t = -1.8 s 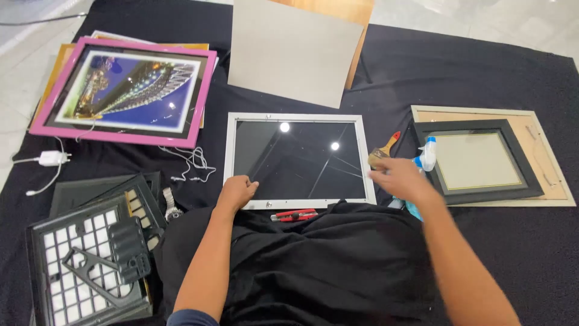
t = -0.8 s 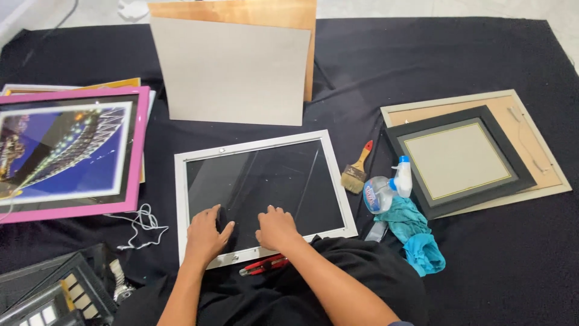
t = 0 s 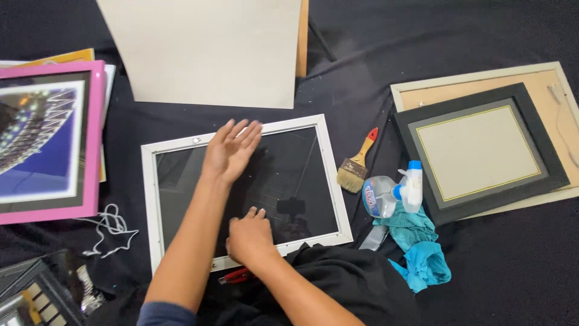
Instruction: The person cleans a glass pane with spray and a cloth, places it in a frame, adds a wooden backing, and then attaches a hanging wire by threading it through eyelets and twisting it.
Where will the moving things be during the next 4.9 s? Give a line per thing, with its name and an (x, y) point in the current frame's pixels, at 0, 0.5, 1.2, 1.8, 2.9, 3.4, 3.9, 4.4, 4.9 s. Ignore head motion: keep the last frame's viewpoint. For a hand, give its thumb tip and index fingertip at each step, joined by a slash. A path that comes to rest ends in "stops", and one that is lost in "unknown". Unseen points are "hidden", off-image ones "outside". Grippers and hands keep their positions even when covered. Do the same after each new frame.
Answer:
gray cardboard sheet: (206, 42) (206, 42) (199, 54) (198, 61) (192, 169) (246, 182) (255, 195) stops
left hand: (231, 121)/(243, 120) (302, 119)/(274, 94) (292, 112)/(260, 84) (284, 107)/(255, 82) (160, 226)/(122, 208) (162, 234)/(166, 217) (171, 243)/(176, 238) (168, 245)/(171, 244) (180, 250)/(151, 239)
right hand: (233, 240)/(240, 220) (241, 229)/(247, 225) (240, 222)/(242, 228) (240, 223)/(245, 229) (284, 186)/(277, 175) (338, 172)/(338, 165) (331, 184)/(343, 166) (318, 195)/(330, 185) (306, 201)/(320, 186)

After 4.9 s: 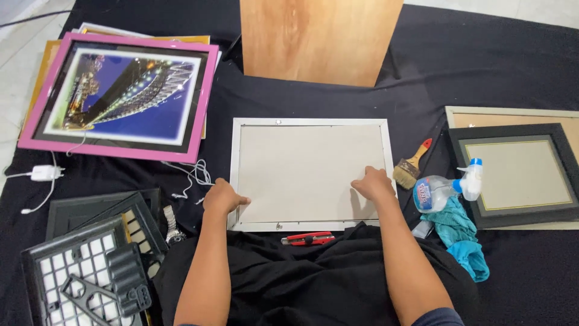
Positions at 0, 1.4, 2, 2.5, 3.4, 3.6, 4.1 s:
gray cardboard sheet: (311, 173) (311, 193) (311, 193) (311, 193) (311, 193) (311, 193) hidden
plywood backing board: (317, 32) (317, 32) (302, 33) (302, 143) (317, 147) (314, 138) (311, 175)
left hand: (246, 201)/(222, 189) (247, 35)/(219, 36) (231, 47)/(232, 43) (218, 176)/(213, 170) (214, 174)/(202, 168) (232, 164)/(224, 158) (243, 186)/(234, 176)
right hand: (356, 183)/(368, 174) (302, 176)/(303, 170) (327, 163)/(329, 157) (391, 155)/(395, 144) (403, 164)/(410, 147) (399, 160)/(413, 141) (371, 180)/(388, 178)

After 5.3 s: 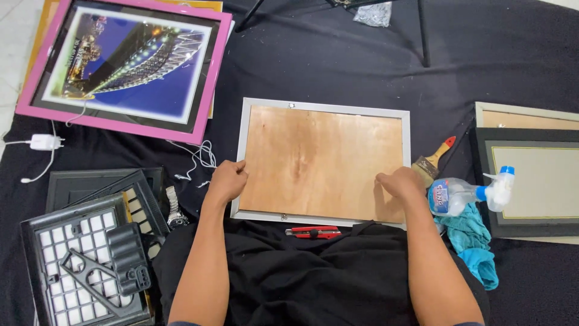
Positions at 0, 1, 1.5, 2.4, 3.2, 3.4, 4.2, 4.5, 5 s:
plywood backing board: (321, 163) (316, 142) (322, 139) (323, 140) (337, 140) stops
left hand: (243, 175)/(245, 165) (237, 162)/(228, 146) (238, 165)/(236, 158) (232, 163)/(228, 156) (233, 168)/(233, 165) (237, 167)/(237, 164) stops
right hand: (378, 177)/(399, 180) (382, 167)/(395, 157) (329, 200)/(327, 175) (316, 201)/(326, 177) (278, 191)/(268, 170) (272, 193)/(265, 174) (251, 171)/(248, 152) (249, 165)/(246, 152) (250, 168)/(243, 155)

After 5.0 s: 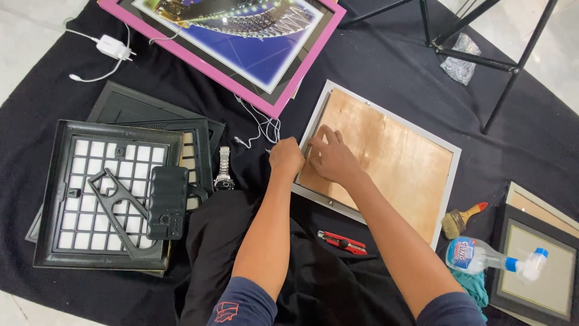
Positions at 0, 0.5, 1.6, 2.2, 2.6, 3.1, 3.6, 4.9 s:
plywood backing board: (377, 165) (377, 165) (376, 163) (374, 156) (371, 156) (371, 155) (370, 155) (379, 156)
left hand: (293, 156)/(291, 147) (295, 157)/(293, 149) (307, 121)/(302, 120) (319, 117)/(311, 112) (318, 114)/(311, 113) (315, 116)/(310, 108) (314, 119)/(309, 109) (302, 176)/(290, 178)
right hand: (314, 159)/(309, 144) (313, 159)/(311, 145) (306, 174)/(313, 148) (310, 173)/(312, 145) (306, 172)/(311, 146) (301, 174)/(308, 146) (312, 174)/(313, 140) (311, 173)/(317, 155)

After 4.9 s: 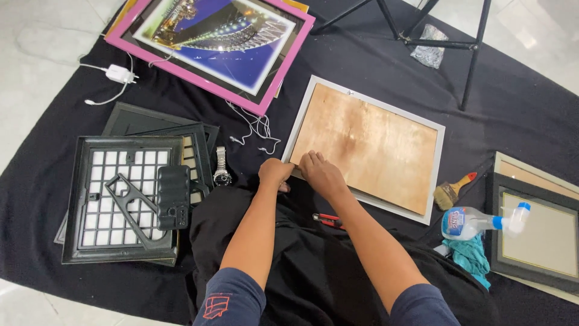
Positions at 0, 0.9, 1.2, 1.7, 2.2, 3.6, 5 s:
plywood backing board: (365, 147) (365, 147) (365, 147) (365, 147) (365, 147) (343, 144) (338, 142)
white picture frame with glass: (364, 147) (364, 147) (364, 147) (364, 147) (364, 147) (342, 144) (337, 142)
left hand: (293, 170)/(283, 175) (288, 165)/(279, 174) (281, 161)/(275, 168) (302, 165)/(280, 148) (308, 165)/(279, 144) (359, 197)/(364, 166) (355, 184)/(365, 173)
right hand: (303, 169)/(306, 153) (310, 171)/(308, 163) (353, 174)/(344, 164) (393, 207)/(386, 201) (382, 202)/(382, 181) (391, 184)/(393, 181) (361, 193)/(353, 204)

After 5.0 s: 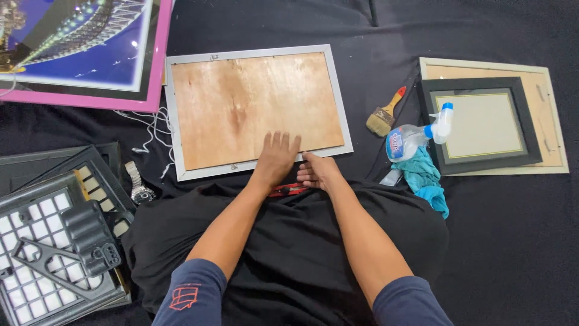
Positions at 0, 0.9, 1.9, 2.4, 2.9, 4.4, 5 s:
left hand: (293, 147)/(299, 133) (293, 151)/(300, 135) (253, 135)/(240, 117) (197, 157)/(172, 153) (204, 158)/(172, 153) (258, 161)/(243, 138) (308, 163)/(305, 149)
right hand: (303, 154)/(302, 167) (298, 151)/(296, 167) (351, 140)/(347, 133) (342, 137)/(344, 131) (340, 137)/(344, 129) (337, 151)/(349, 148) (337, 142)/(332, 141)

